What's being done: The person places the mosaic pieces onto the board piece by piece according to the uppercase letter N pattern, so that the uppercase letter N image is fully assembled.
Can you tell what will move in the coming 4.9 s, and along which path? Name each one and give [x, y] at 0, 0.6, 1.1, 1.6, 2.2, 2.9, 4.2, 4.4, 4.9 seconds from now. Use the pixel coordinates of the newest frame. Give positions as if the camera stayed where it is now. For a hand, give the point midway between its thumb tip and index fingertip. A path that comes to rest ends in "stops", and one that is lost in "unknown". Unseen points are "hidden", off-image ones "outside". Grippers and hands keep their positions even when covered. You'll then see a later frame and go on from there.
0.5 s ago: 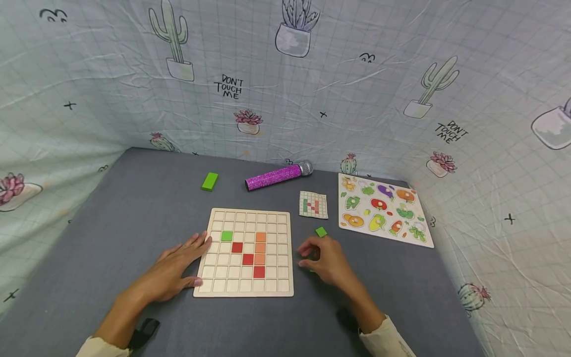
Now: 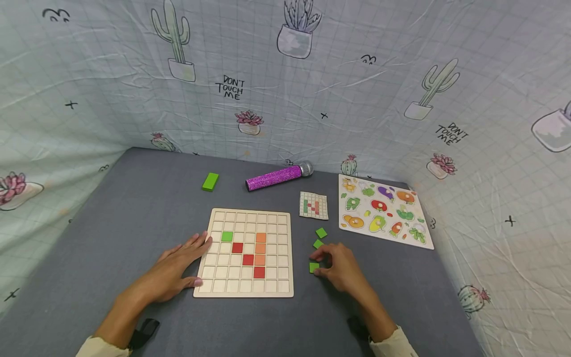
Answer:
green square mosaic tile: [314, 268] [309, 268] [292, 263] [267, 256] [244, 250] [228, 250] stops
right hand: [311, 268] [306, 270] [292, 264] [268, 257] [245, 251] [229, 249] [228, 247] [232, 244] [251, 238]

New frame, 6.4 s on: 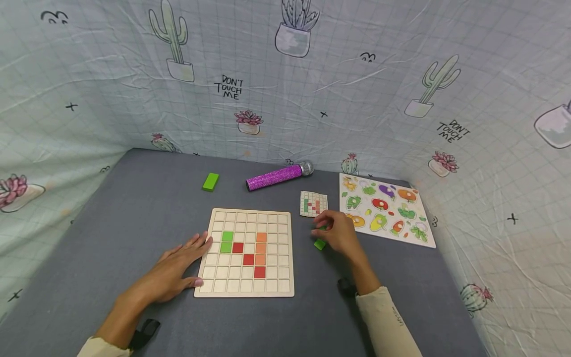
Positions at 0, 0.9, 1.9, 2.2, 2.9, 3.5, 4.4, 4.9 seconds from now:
green square mosaic tile: hidden [320, 231] [288, 235] [272, 239] [238, 251] [226, 255] [223, 258] [223, 259]
right hand: [312, 227] [320, 231] [289, 235] [273, 240] [240, 252] [227, 254] [227, 258] [245, 247]

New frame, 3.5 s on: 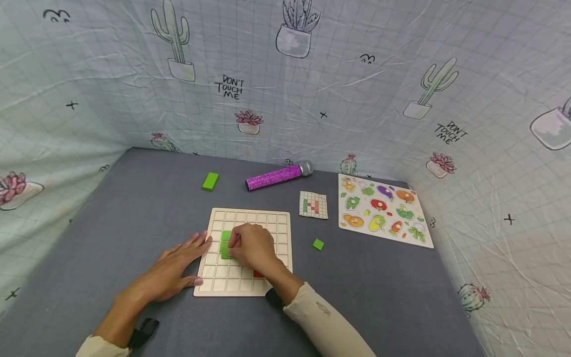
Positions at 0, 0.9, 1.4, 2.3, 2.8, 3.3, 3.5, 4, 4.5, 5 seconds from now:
green square mosaic tile: [319, 244] [319, 244] [319, 244] [318, 243] [318, 243] [317, 245] [316, 245] [304, 246] [281, 249] [257, 252]
right hand: [227, 253] [226, 257] [245, 247] [292, 244] [313, 243] [315, 247] [315, 247] [302, 246] [281, 250] [258, 252]

